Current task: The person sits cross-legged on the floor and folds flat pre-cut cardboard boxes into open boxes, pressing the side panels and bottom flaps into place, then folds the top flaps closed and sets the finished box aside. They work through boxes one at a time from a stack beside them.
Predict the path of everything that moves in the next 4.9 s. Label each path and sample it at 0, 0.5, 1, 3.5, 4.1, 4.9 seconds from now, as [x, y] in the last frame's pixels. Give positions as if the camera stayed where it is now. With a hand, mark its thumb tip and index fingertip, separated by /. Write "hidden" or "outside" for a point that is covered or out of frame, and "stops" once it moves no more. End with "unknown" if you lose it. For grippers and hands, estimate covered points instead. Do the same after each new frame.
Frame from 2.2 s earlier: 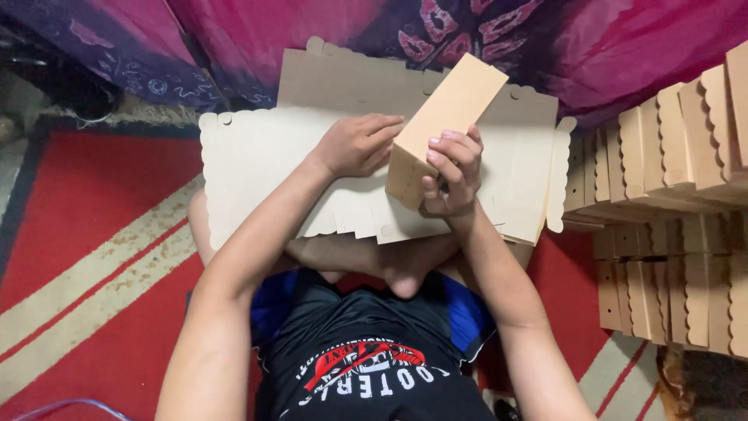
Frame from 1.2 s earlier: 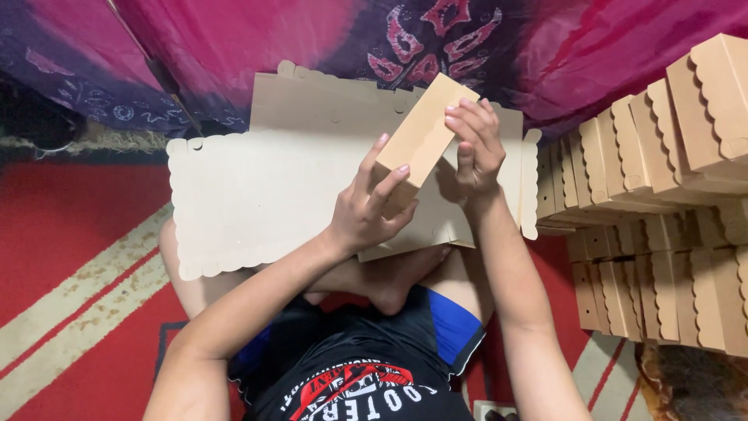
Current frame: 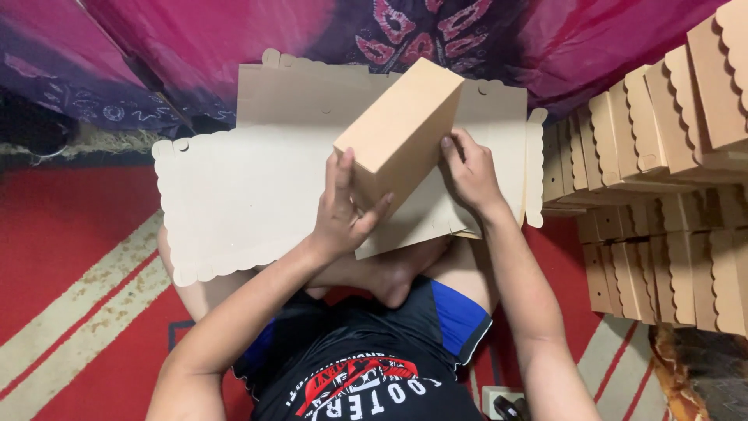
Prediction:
assembled brown cardboard box: [400, 138] [365, 194] [482, 204] hidden hidden hidden
scalloped flat cardboard box blank: [325, 194] [325, 194] [325, 194] [325, 194] [339, 200] [348, 189]
left hand: [390, 198]/[352, 150] [305, 214]/[265, 181] [453, 297]/[401, 208] [662, 181]/[672, 119] [389, 177]/[369, 123] [279, 149]/[254, 130]
right hand: [444, 139]/[435, 141] [436, 234]/[438, 195] [572, 254]/[572, 212] outside [448, 118]/[443, 79] [364, 137]/[358, 108]

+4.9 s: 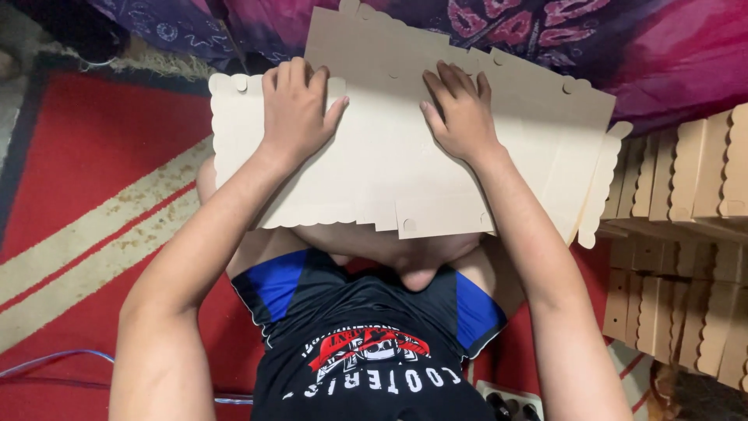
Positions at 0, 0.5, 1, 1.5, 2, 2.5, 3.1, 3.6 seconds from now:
scalloped flat cardboard box blank: [392, 154] [419, 139] [443, 168] [438, 124] [420, 125] stops
left hand: [341, 96]/[322, 70] [377, 68]/[370, 64] [443, 77]/[439, 74] [409, 48]/[400, 42] [416, 73]/[411, 35] [417, 76]/[414, 33] [410, 72]/[417, 33] [413, 80]/[420, 37]
right hand: [425, 106]/[428, 75] [460, 92]/[475, 31] [499, 107]/[502, 62] [520, 60]/[521, 48] [478, 77]/[482, 55] [474, 78]/[476, 62] [472, 81]/[469, 75] [474, 77]/[482, 53]

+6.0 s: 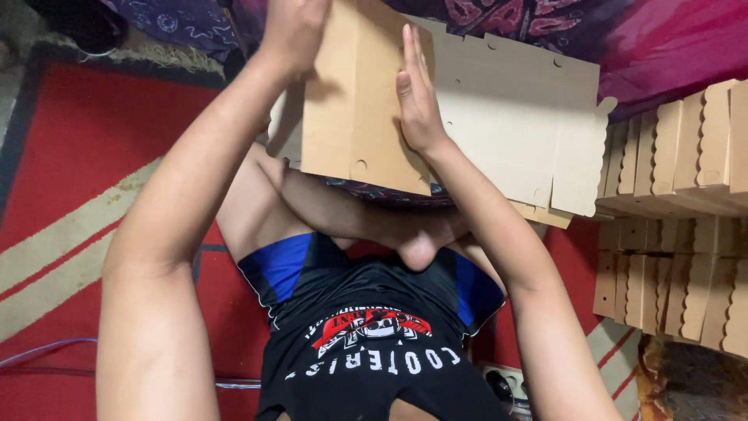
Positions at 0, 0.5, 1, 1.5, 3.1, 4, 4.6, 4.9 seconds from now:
scalloped flat cardboard box blank: [356, 94] [351, 102] [358, 103] [353, 88] [352, 112] [357, 119] [359, 108] [364, 106]
left hand: outside [392, 81]/[391, 53] [384, 76]/[376, 48] [389, 95]/[378, 61] [382, 100]/[373, 72] [398, 115]/[388, 82] [411, 106]/[393, 76] [415, 106]/[396, 76]
right hand: [404, 75]/[406, 30] [378, 131]/[397, 92] [392, 115]/[410, 84] [392, 59]/[416, 28] [405, 88]/[411, 82] [401, 69]/[409, 80] [415, 55]/[418, 55] [416, 54]/[415, 50]

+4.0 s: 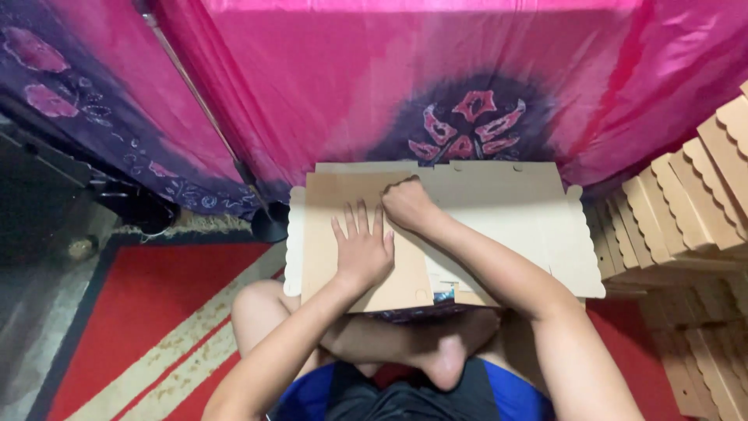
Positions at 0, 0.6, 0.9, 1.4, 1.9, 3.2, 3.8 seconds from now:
scalloped flat cardboard box blank: [359, 242] [358, 234] [362, 231] [364, 220] [367, 218] [356, 203] [358, 212]
left hand: [390, 234]/[378, 210] [399, 226]/[381, 205] [403, 224]/[384, 204] [407, 217]/[388, 194] [408, 218]/[388, 195] [386, 197]/[378, 179] [389, 208]/[376, 185]
right hand: [387, 198]/[396, 204] [395, 187]/[398, 186] [396, 186]/[396, 182] [402, 176]/[401, 173] [398, 171]/[399, 171] [402, 205]/[408, 181] [388, 190]/[400, 162]

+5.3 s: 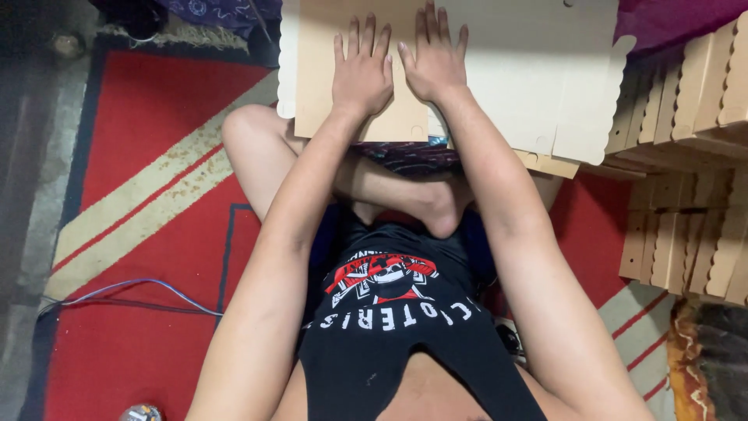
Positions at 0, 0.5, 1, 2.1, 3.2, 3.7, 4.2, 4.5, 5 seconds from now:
scalloped flat cardboard box blank: [355, 64] [358, 59] [357, 69] [354, 64] [350, 65] [347, 63] [343, 61] stops
left hand: [390, 59]/[384, 25] [393, 59]/[386, 24] [392, 64]/[384, 33] [391, 64]/[381, 29] [388, 55]/[378, 21] [409, 97]/[412, 52] [388, 119]/[416, 88] [429, 116]/[423, 73] [418, 109]/[413, 64]
right hand: [403, 45]/[425, 10] [405, 45]/[425, 11] [403, 52]/[422, 21] [409, 41]/[425, 6] [407, 21]/outside [423, 24]/outside [412, 39]/outside [413, 34]/outside [411, 32]/outside

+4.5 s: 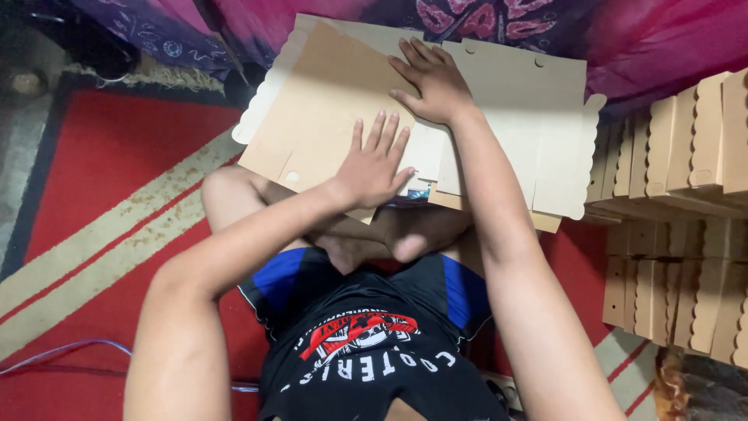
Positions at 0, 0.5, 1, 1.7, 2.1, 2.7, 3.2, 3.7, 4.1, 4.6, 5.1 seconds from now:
scalloped flat cardboard box blank: [327, 119] [323, 117] [318, 119] [321, 117] [320, 121] [317, 118] [319, 120] [317, 121] [317, 124] [314, 129] [321, 124]
left hand: [411, 169]/[403, 127] [401, 163]/[394, 120] [405, 153]/[388, 110] [362, 115]/[346, 74] [390, 178]/[373, 132] [389, 116]/[373, 75] [393, 190]/[382, 148] [407, 126]/[401, 91] [403, 180]/[398, 140] [420, 157]/[408, 110] [402, 208]/[396, 160]
right hand: [393, 92]/[392, 58] [392, 90]/[390, 54] [397, 80]/[388, 57] [398, 78]/[391, 56] [397, 79]/[389, 59] [396, 79]/[391, 57] [397, 79]/[389, 57] [405, 73]/[396, 53] stops

